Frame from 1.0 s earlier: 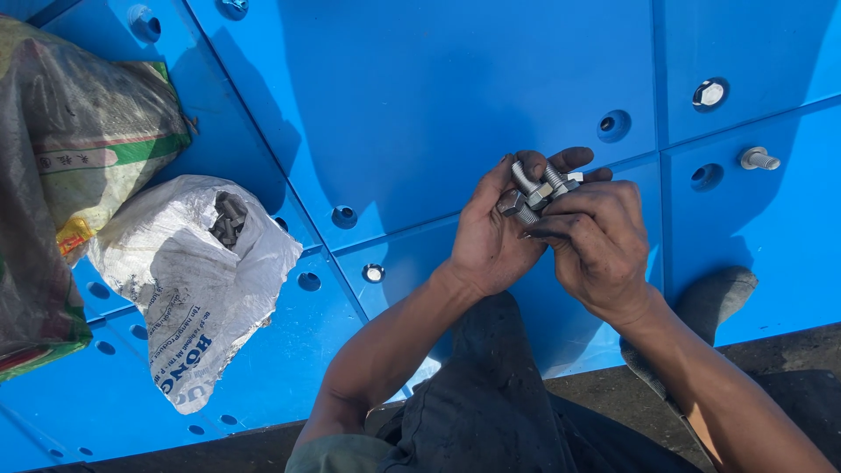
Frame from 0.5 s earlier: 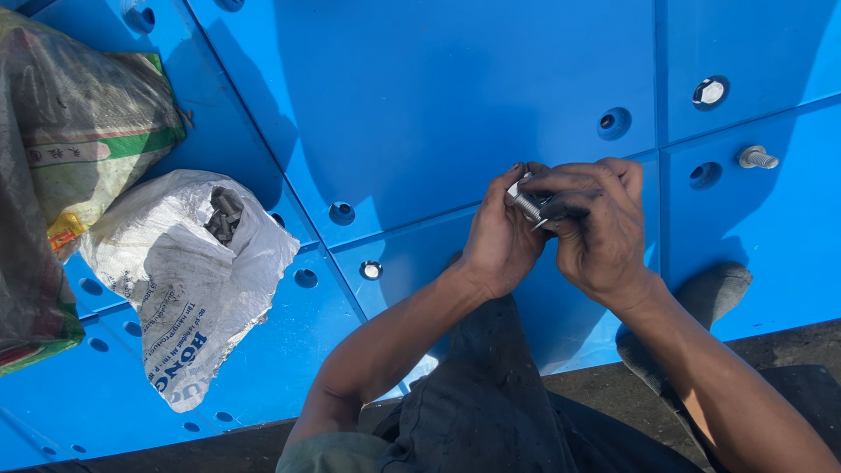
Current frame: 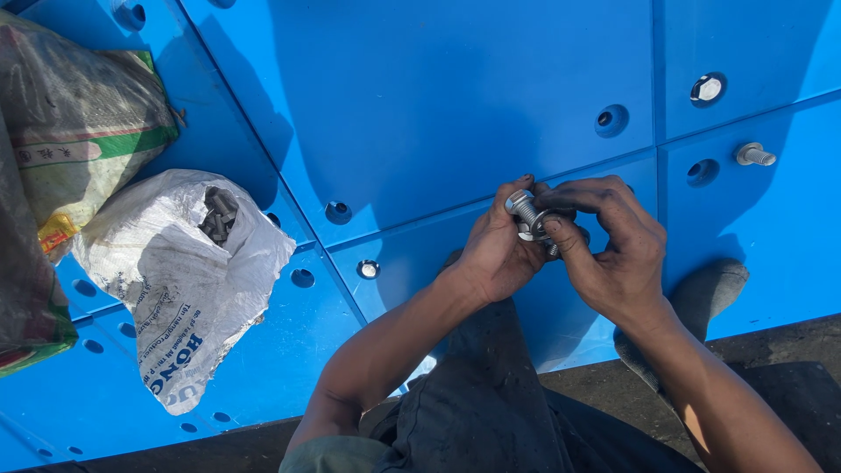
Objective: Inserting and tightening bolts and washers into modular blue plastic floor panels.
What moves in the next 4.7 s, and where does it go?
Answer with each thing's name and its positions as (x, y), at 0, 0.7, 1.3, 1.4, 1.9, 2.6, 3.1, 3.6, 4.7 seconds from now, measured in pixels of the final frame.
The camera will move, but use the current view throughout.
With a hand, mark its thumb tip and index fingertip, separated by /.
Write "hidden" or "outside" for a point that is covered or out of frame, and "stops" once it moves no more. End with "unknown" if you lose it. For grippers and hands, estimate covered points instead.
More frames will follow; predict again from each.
handful of steel bolts and washers: (531, 229) (530, 239) (516, 241) (517, 224) (514, 223) (481, 204) (330, 245) (352, 237) (450, 206)
silver hex bolt: (526, 210) (544, 226) (566, 222) (562, 228) (563, 227) (605, 175) (604, 124) (606, 119) (598, 124)
flat steel washer: (540, 222) hidden hidden hidden (557, 224) (613, 175) hidden hidden hidden
left hand: (521, 177)/(545, 200) (520, 197)/(556, 215) (536, 214)/(530, 240) (550, 224)/(533, 235) (552, 228)/(546, 227) (514, 193)/(518, 195) (339, 218)/(347, 230) (356, 212)/(366, 218) (413, 181)/(459, 187)
right hand: (543, 220)/(554, 205) (520, 249)/(530, 198) (558, 233)/(564, 198) (554, 238)/(561, 201) (561, 242)/(569, 214) (600, 197)/(612, 168) (617, 130)/(609, 113) (612, 132)/(612, 120) (597, 139)/(620, 120)

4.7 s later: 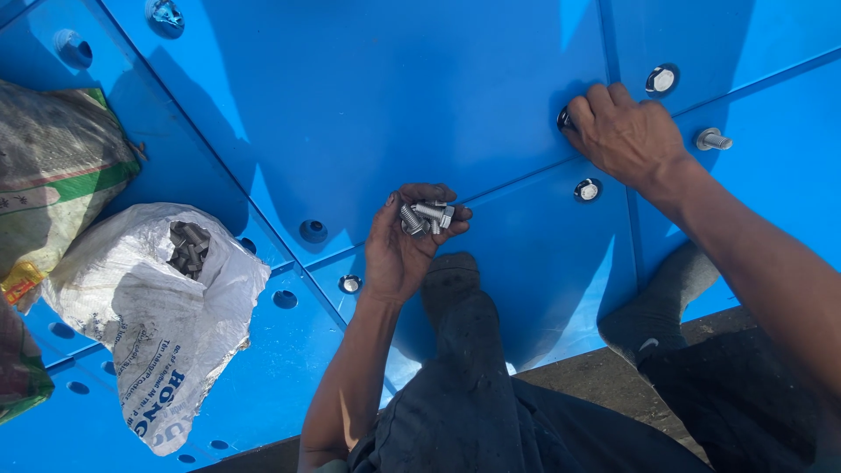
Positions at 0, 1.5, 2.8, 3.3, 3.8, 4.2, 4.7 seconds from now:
handful of steel bolts and washers: (426, 217) (452, 208) (453, 207) (447, 210) (442, 239) (445, 251) (440, 246)
flat steel washer: hidden hidden hidden (443, 237) (445, 205) (432, 230) (444, 238)
left hand: (386, 195)/(434, 196) (381, 195)/(457, 172) (396, 194)/(462, 170) (392, 198)/(454, 169) (451, 239)/(444, 171) (474, 274)/(423, 165) (482, 288)/(440, 177)
right hand: (567, 134)/(587, 114) (455, 254)/(448, 229) (449, 232)/(449, 210) (456, 243)/(459, 232) (460, 199)/(464, 197) (458, 239)/(447, 229) (444, 266)/(443, 239)

